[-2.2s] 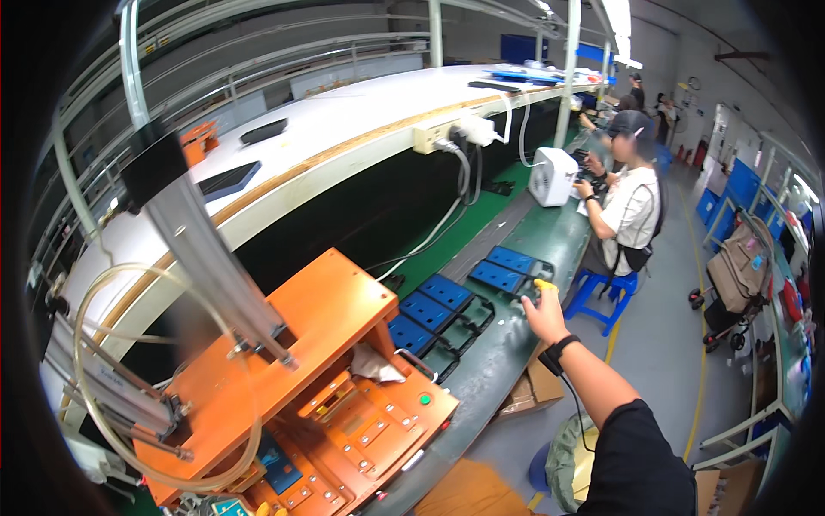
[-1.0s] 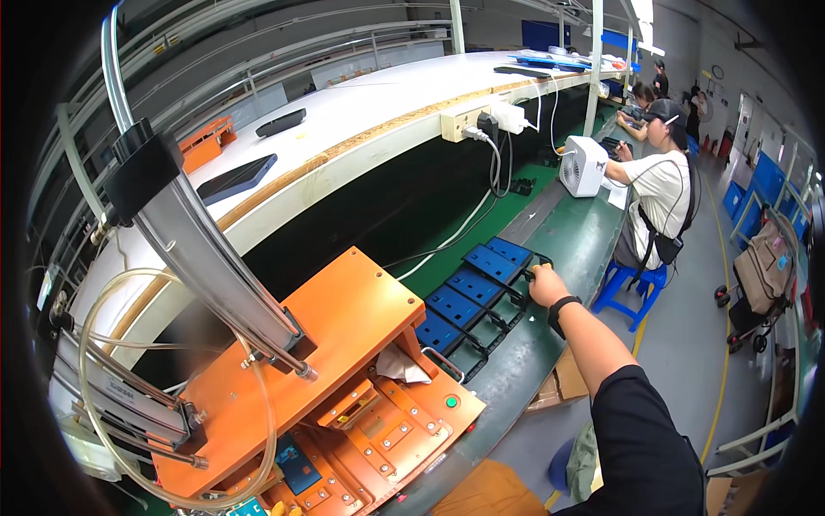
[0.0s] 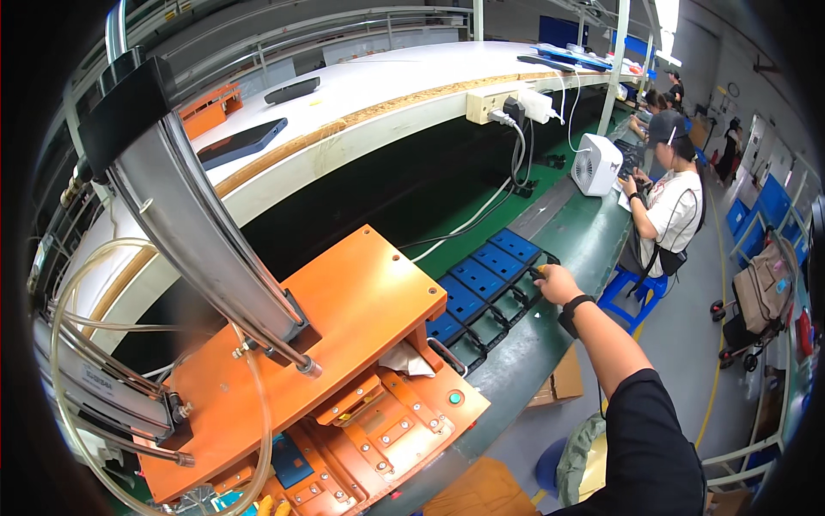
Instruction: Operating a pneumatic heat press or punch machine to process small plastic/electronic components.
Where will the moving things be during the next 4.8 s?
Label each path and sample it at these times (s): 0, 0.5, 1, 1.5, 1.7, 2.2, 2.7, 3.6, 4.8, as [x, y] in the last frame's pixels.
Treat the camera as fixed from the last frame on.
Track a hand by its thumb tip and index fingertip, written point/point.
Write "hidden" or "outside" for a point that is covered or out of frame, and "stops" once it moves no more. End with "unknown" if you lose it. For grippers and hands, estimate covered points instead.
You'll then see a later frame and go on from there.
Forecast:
black plastic handled bracket: hidden hidden hidden hidden hidden hidden hidden outside [293, 482]
left hand: [298, 514]/[286, 502] outside/[279, 506] outside/[285, 510] outside/[286, 506] outside/[287, 508] outside/[284, 504] outside/[278, 508] outside outside
right hand: [538, 280]/[542, 274] [537, 283]/[541, 270] [538, 286]/[545, 274] [371, 288]/[362, 279] [340, 292]/[335, 285] [354, 299]/[353, 296] [388, 278]/[395, 277] outside outside

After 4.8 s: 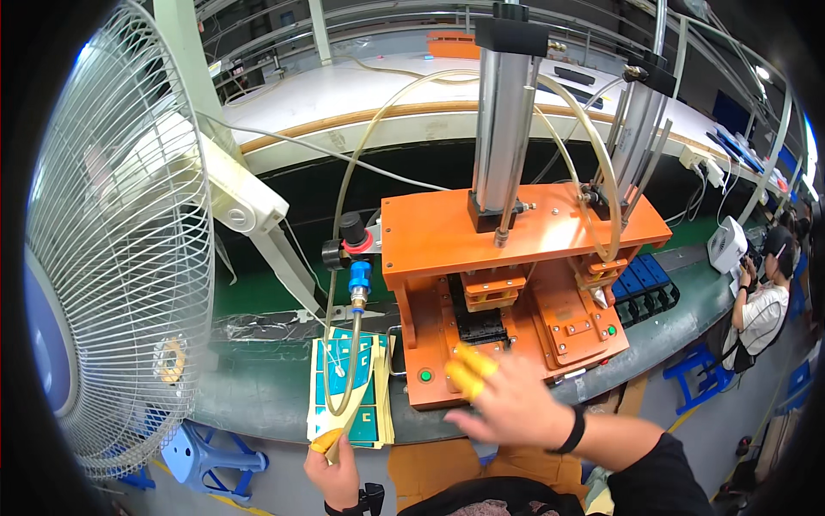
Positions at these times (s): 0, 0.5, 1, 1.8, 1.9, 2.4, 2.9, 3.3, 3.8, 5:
black plastic handled bracket: [480, 322] [480, 322] [480, 322] [480, 322] [480, 322] [578, 348] [687, 288] [669, 257] stops
blue adhesive panel: hidden hidden hidden hidden hidden hidden [680, 281] [664, 252] stops
blue adhesive panel: [346, 361] [383, 405] [463, 429] [473, 412] [473, 406] [460, 366] hidden hidden hidden hidden
yellow backing sheet: [340, 393] [393, 433] [462, 462] hidden hidden hidden hidden hidden hidden hidden
left hand: [342, 439]/[338, 433] [425, 477]/[422, 470] [450, 455]/[449, 441] [437, 409]/[439, 401] [440, 404]/[442, 396] [427, 335]/[427, 323] unknown
right hand: [452, 419]/[456, 367] [415, 426]/[410, 429] [461, 460]/[458, 453] [621, 424]/[628, 416] [573, 399]/[581, 376] [622, 374]/[618, 362] [703, 315]/[698, 313] [666, 270]/[668, 273] [564, 256]/[558, 255] [677, 275]/[672, 271]

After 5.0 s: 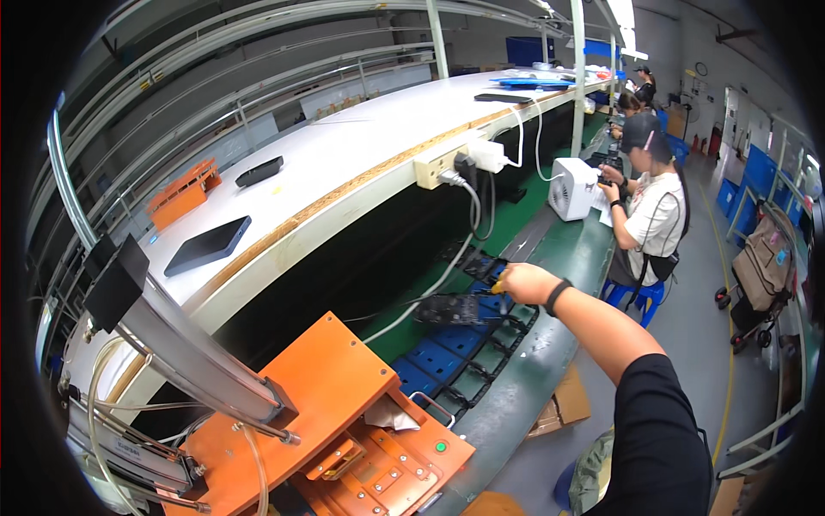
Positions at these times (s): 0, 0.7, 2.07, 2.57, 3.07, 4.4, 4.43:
black plastic handled bracket: [477, 264] [566, 265] [554, 273] stops
black plastic handled bracket: [454, 310] [593, 261] [524, 479] outside outside outside outside
right hand: [510, 292]/[501, 290] [592, 278]/[590, 276] [599, 501]/[586, 480] outside outside outside outside

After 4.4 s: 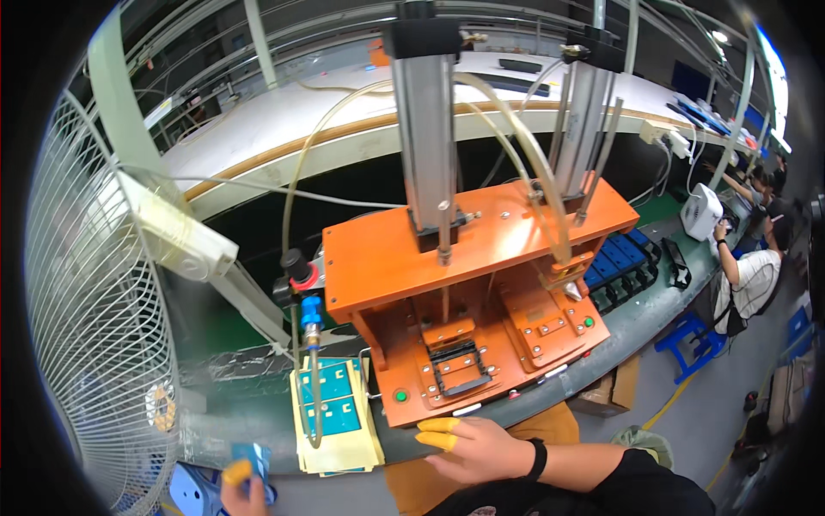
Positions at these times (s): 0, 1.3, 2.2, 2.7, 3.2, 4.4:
black plastic handled bracket: [455, 360] [500, 366] [639, 327] [610, 325] [619, 324] [619, 324]
black plastic handled bracket: hidden hidden hidden hidden [567, 220] [517, 403]
blue adhesive panel: hidden hidden [632, 330] [602, 328] [612, 326] [612, 326]
blue adhesive panel: [250, 462] [454, 431] [425, 330] [416, 336] hidden [443, 345]
left hand: [252, 478]/[245, 468] [396, 407]/[389, 391] [391, 297]/[386, 281] [365, 374]/[367, 360] [401, 390]/[388, 361] [374, 437]/[362, 424]
right hand: [429, 459]/[419, 433] [545, 381]/[547, 367] [672, 320]/[668, 324] [641, 301]/[645, 307] [575, 227]/[572, 217] [568, 453]/[550, 451]

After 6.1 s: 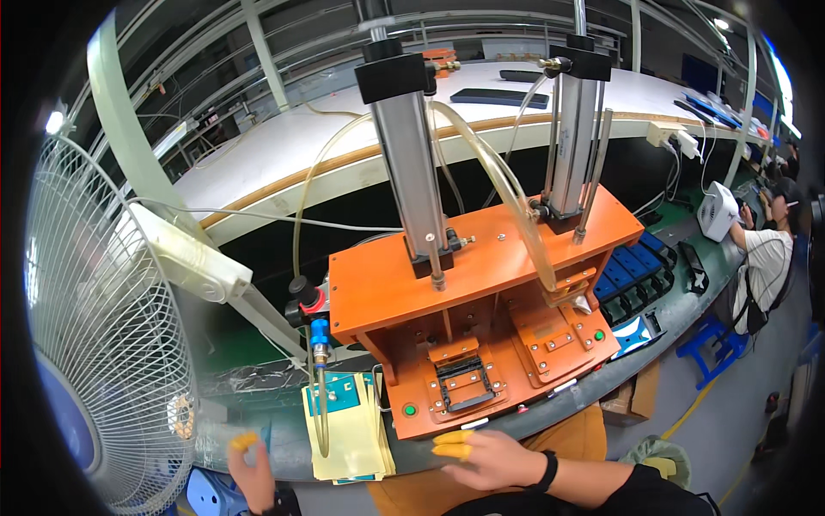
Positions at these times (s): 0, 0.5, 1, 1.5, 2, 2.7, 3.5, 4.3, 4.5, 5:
black plastic handled bracket: [463, 377] [463, 377] [465, 361] [631, 371] [696, 334] [692, 319] [681, 299] stops
blue adhesive panel: hidden hidden hidden [617, 369] [691, 324] [691, 308] [683, 293] stops
blue adhesive panel: [255, 442] [434, 479] [466, 451] [446, 380] [440, 344] [432, 341] [452, 349] stops
left hand: [256, 442]/[249, 435] [428, 486]/[425, 478] [444, 459]/[438, 441] [421, 348]/[419, 336] [416, 318]/[413, 300] [415, 329]/[406, 313] [427, 395]/[418, 378] [417, 411]/[408, 386] [392, 426]/[381, 411] [387, 425]/[369, 416]
right hand: [447, 470]/[436, 448] [474, 408]/[469, 384] [485, 398]/[474, 390] [687, 362]/[680, 358] [705, 385]/[702, 380] [684, 348]/[683, 345] [667, 319]/[672, 341] [665, 254]/[665, 255] [665, 259]/[665, 260] [672, 274]/[672, 274]

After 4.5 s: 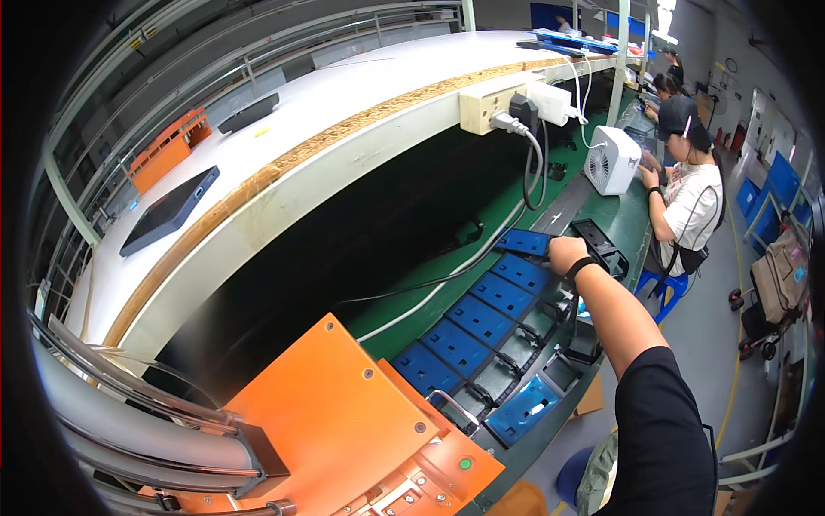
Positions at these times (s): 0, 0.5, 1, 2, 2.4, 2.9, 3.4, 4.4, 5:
black plastic handled bracket: [532, 244] [547, 255] [548, 258] hidden hidden hidden hidden hidden hidden
black plastic handled bracket: hidden hidden hidden hidden [428, 282] [547, 434] hidden outside outside
blue adhesive panel: [523, 241] [538, 252] [540, 254] hidden hidden hidden hidden hidden hidden
right hand: [557, 256]/[558, 256] [572, 275]/[573, 271] [573, 278]/[581, 282] [446, 267]/[430, 258] [445, 278]/[444, 277] [628, 420]/[613, 414] unknown

